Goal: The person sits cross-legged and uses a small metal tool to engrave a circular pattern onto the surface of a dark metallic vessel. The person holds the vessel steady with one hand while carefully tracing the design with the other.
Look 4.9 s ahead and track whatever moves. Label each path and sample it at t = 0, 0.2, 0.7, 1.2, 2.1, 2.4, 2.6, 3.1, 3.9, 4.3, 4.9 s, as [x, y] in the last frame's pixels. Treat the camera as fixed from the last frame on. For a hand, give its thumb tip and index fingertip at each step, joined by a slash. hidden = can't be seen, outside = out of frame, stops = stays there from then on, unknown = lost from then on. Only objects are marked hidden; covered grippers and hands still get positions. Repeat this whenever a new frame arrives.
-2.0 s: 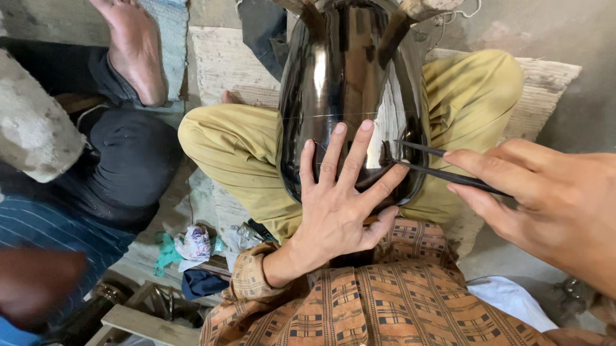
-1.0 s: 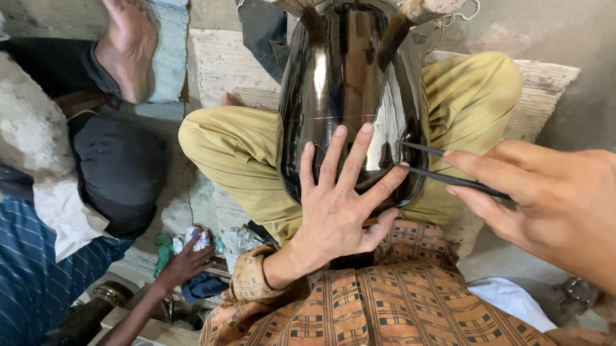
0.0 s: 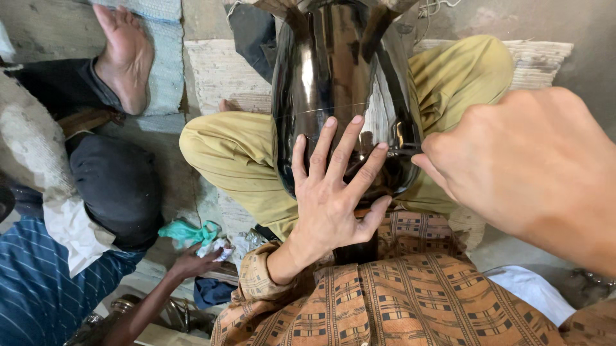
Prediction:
black metal divider compass: [414, 151] [412, 150] [405, 151] [404, 150] [404, 151] [402, 150] [402, 149] [401, 150] [400, 149] [400, 149] [406, 147]
left hand: [385, 201]/[385, 146] [384, 200]/[384, 146] [383, 200]/[381, 145] [383, 200]/[380, 146] [383, 199]/[381, 147] [383, 200]/[379, 147] [383, 197]/[363, 137] [382, 199]/[379, 145] [382, 197]/[378, 146] [381, 197]/[377, 146] [382, 194]/[353, 141]
right hand: [421, 164]/[475, 173] [424, 163]/[479, 175] [421, 163]/[471, 171] [418, 163]/[469, 171] [423, 163]/[468, 168] [419, 164]/[465, 167] [421, 162]/[465, 170] [420, 164]/[456, 167] [423, 161]/[459, 165] [422, 160]/[460, 164] [424, 162]/[424, 139]

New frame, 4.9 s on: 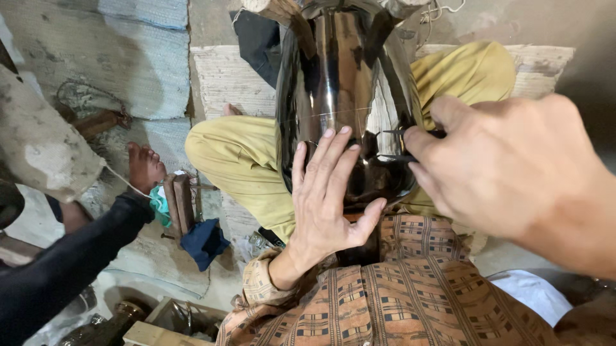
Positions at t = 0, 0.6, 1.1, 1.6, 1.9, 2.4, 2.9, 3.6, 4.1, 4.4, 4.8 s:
black metal divider compass: [404, 151] [419, 156] [419, 156] [419, 156] [420, 157] [424, 159] [420, 160] [414, 158] [401, 159] [416, 177] [428, 178]
left hand: [381, 198]/[353, 146] [380, 199]/[356, 155] [380, 200]/[368, 158] [379, 201]/[346, 150] [375, 199]/[347, 153] [376, 198]/[348, 155] [374, 199]/[342, 157] [342, 206]/[308, 167] [353, 203]/[332, 157] [374, 206]/[377, 155] [376, 209]/[384, 156]
right hand: [422, 166]/[422, 143] [426, 170]/[427, 137] [428, 170]/[431, 140] [430, 170]/[426, 140] [429, 168]/[427, 141] [426, 171]/[429, 142] [426, 172]/[430, 145] [420, 176]/[451, 171] [426, 170]/[427, 155] [435, 177]/[414, 146] [440, 185]/[422, 152]

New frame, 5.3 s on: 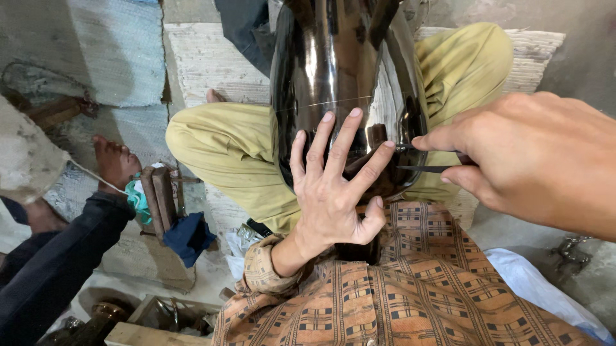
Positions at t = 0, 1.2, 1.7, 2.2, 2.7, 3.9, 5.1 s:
dark shiny metal vase: [348, 96] [344, 108] [346, 108] [352, 104] [349, 98] [332, 109] [330, 107]
black metal divider compass: [438, 167] [403, 145] [402, 146] [475, 78] [461, 109] [430, 152] [397, 149]
left hand: [378, 199]/[392, 144] [323, 220]/[285, 178] [325, 216]/[293, 175] [276, 155]/[272, 107] [268, 146]/[277, 102] [397, 200]/[384, 154] [394, 201]/[383, 155]
right hand: [454, 175]/[431, 142] [470, 138]/[421, 139] [457, 132]/[417, 134] [450, 97]/[454, 75] [456, 112]/[440, 110] [443, 170]/[423, 134] [447, 166]/[405, 146]

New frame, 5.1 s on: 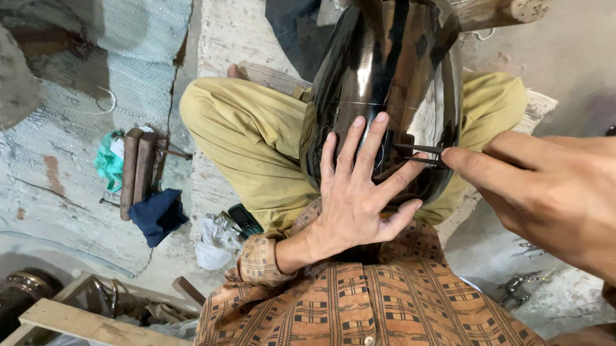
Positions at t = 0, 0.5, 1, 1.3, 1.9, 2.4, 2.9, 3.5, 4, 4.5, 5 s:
dark shiny metal vase: [383, 102] [382, 101] [381, 99] [380, 100] [378, 102] [375, 101] [373, 98] stops
black metal divider compass: [438, 155] [437, 155] [438, 153] [451, 153] [450, 158] [432, 160] [410, 148] [419, 145] [454, 151] stops
left hand: [419, 202]/[424, 158] [419, 202]/[424, 159] [417, 202]/[424, 158] [418, 202]/[420, 160] [418, 201]/[418, 161] [414, 200]/[416, 156] [413, 201]/[409, 162] [411, 199]/[414, 156] [413, 199]/[416, 154] [411, 199]/[415, 156] [409, 203]/[413, 160]
right hand: [479, 179]/[449, 153] [504, 183]/[450, 150] [510, 181]/[449, 149] [501, 176]/[437, 149] [490, 188]/[428, 152] [466, 178]/[417, 156] [435, 165]/[430, 152] [455, 150]/[443, 136] [454, 160]/[450, 121] [453, 163]/[456, 126] [448, 164]/[451, 126]

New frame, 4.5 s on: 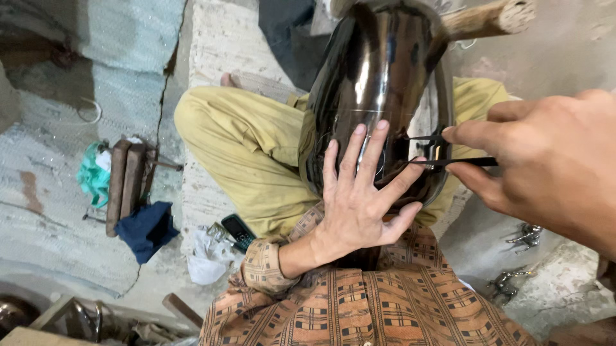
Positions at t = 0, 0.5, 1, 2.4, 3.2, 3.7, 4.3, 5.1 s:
dark shiny metal vase: [377, 108] [376, 109] [377, 109] [380, 109] [376, 115] [373, 118] [380, 120] [384, 118]
black metal divider compass: [460, 159] [460, 159] [430, 152] [472, 152] [413, 163] [427, 166] [443, 169] [441, 168]
left hand: [417, 203]/[421, 162] [415, 208]/[419, 166] [406, 203]/[376, 168] [409, 199]/[379, 167] [410, 199]/[368, 146] [406, 200]/[370, 146] [384, 194]/[367, 140] [381, 194]/[367, 140]
right hand: [458, 169]/[460, 133] [454, 169]/[456, 133] [457, 155]/[420, 150] [466, 167]/[462, 134] [467, 175]/[432, 143] [443, 194]/[432, 159] [486, 193]/[429, 172] [486, 185]/[431, 174]

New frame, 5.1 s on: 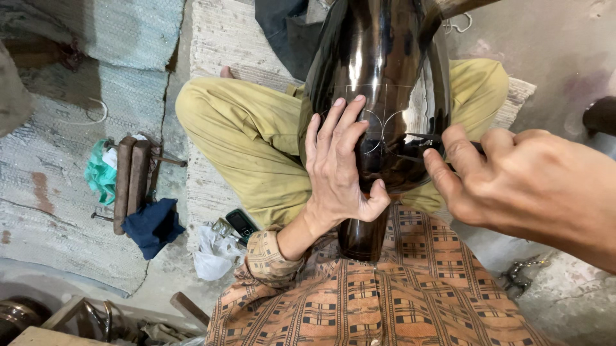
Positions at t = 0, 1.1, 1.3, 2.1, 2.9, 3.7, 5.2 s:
dark shiny metal vase: [376, 94] [400, 77] [401, 77] [399, 77] [407, 79] [412, 80] [412, 77]
black metal divider compass: [441, 145] [507, 140] [506, 141] [502, 141] [466, 135] [461, 132] [456, 130]
left hand: [379, 175]/[359, 118] [432, 180]/[452, 138] [431, 180]/[454, 136] [427, 181]/[450, 136] [426, 178]/[437, 126] [428, 175]/[435, 122] [426, 174]/[434, 121]
right hand: [490, 159]/[432, 152] [501, 156]/[508, 122] [500, 156]/[506, 120] [495, 159]/[497, 121] [477, 152]/[494, 147] [476, 140]/[509, 153] [474, 140]/[507, 149]

